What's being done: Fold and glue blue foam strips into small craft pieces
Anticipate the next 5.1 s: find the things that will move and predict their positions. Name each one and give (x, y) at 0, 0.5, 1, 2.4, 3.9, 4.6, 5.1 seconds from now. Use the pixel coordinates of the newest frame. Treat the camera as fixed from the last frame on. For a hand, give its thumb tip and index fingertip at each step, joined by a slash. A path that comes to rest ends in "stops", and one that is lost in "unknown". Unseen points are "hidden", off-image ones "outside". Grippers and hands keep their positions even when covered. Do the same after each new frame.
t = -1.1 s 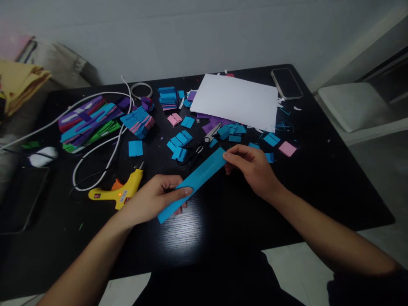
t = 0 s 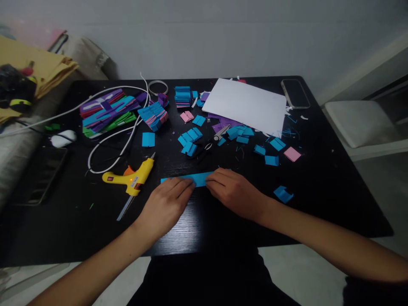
left hand: (190, 192)/(196, 186) (191, 190)/(196, 186) (189, 193)/(197, 188) (194, 194)/(200, 187) (195, 193)/(201, 185) (196, 196)/(201, 186) (177, 194)/(185, 187)
right hand: (210, 185)/(207, 190) (210, 186)/(206, 188) (208, 189)/(204, 187) (209, 189)/(205, 186) (224, 194)/(229, 175) (200, 204)/(200, 185) (198, 200)/(197, 181)

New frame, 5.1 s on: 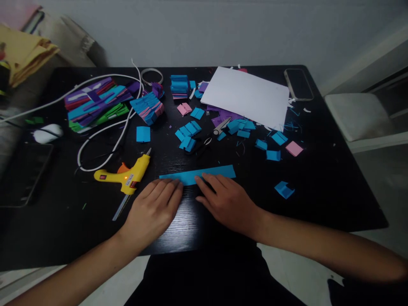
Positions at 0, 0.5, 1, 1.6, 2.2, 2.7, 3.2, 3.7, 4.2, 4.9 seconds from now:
long blue foam strip: (197, 176) (197, 174) (197, 175) (197, 176) (197, 177) (197, 176) (197, 177) (196, 176) (197, 176) (191, 185)
left hand: (175, 192)/(183, 184) (175, 193)/(183, 184) (176, 194)/(185, 183) (177, 196)/(185, 184) (177, 197)/(185, 186) (175, 195)/(183, 185) (160, 199)/(169, 189) (197, 201)/(198, 184) (172, 199)/(177, 186) (165, 192)/(171, 184)
right hand: (198, 197)/(196, 178) (195, 186)/(191, 186) (196, 187)/(190, 184) (209, 185)/(205, 177) (210, 186)/(204, 176) (214, 187)/(200, 175) (217, 187)/(202, 176) (215, 188)/(202, 176) (213, 187)/(201, 176) (194, 188)/(186, 177)

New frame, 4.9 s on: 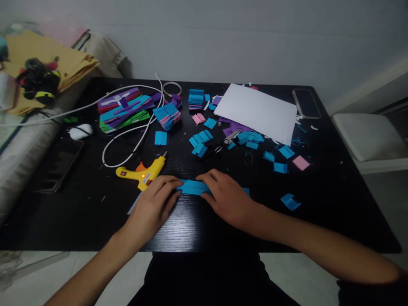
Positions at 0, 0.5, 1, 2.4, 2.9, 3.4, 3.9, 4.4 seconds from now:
long blue foam strip: (201, 188) (214, 187) (225, 205) (220, 211) (220, 213) (219, 208) (220, 201) (222, 198)
left hand: (178, 192)/(184, 185) (202, 175)/(196, 182) (224, 174)/(214, 184) (224, 182)/(219, 193) (224, 185)/(217, 196) (225, 180)/(216, 192) (219, 172)/(213, 183) (219, 169)/(211, 181)
right hand: (203, 192)/(197, 181) (203, 185)/(207, 186) (222, 170)/(224, 177) (220, 169)/(219, 174) (221, 171)/(228, 183) (221, 170)/(223, 178) (219, 174)/(221, 184) (214, 182)/(218, 189)

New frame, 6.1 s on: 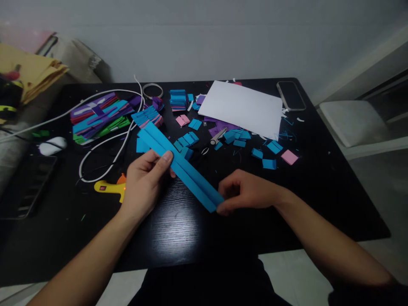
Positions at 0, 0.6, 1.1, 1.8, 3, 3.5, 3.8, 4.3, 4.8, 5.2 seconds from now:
long blue foam strip: (180, 167) (202, 217) (203, 219) (188, 218) (183, 219) (181, 224) stops
right hand: (216, 212)/(217, 209) (211, 177)/(209, 172) (209, 182)/(210, 172) (214, 175)/(211, 174) (207, 184)/(208, 179) (207, 191)/(206, 181) (206, 192)/(206, 184) stops

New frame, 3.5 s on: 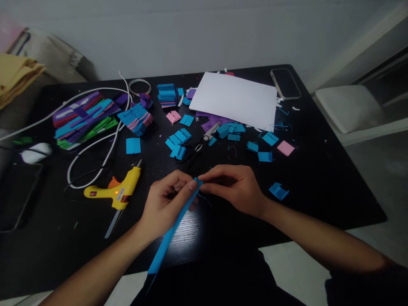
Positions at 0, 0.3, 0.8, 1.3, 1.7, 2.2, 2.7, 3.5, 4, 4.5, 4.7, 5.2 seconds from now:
long blue foam strip: (174, 227) (174, 228) (173, 227) (175, 225) (175, 227) (178, 229) (179, 214) (189, 203) (192, 192) (193, 188) stops
right hand: (200, 190)/(199, 180) (200, 192)/(199, 183) (201, 191)/(200, 186) (202, 191)/(200, 186) (200, 191)/(201, 185) (198, 191)/(202, 188) (203, 176)/(207, 174) (200, 179)/(204, 177) (205, 171)/(208, 168) (201, 178)/(201, 180) stops

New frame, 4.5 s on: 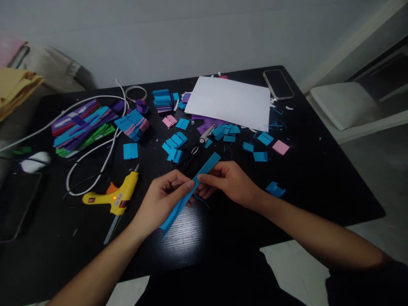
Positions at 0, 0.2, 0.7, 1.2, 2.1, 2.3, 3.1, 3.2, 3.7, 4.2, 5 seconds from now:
long blue foam strip: (189, 191) (190, 191) (190, 192) (193, 183) (202, 173) (205, 170) (215, 156) (217, 154) (214, 159) (234, 138) (212, 165)
left hand: (196, 183)/(193, 189) (198, 183)/(194, 189) (198, 184)/(194, 188) (195, 182)/(192, 188) (195, 182)/(193, 187) (194, 181)/(194, 186) (192, 180)/(192, 185) (192, 180)/(191, 185) (193, 184)/(193, 190) (183, 179)/(183, 185) (195, 184)/(193, 189)
right hand: (196, 180)/(197, 183) (196, 180)/(197, 183) (196, 180)/(196, 182) (195, 180)/(197, 179) (195, 183)/(196, 180) (197, 178)/(199, 178) (200, 171)/(203, 172) (202, 168)/(205, 170) (197, 179)/(200, 178) (214, 151)/(218, 157) (199, 173)/(202, 175)

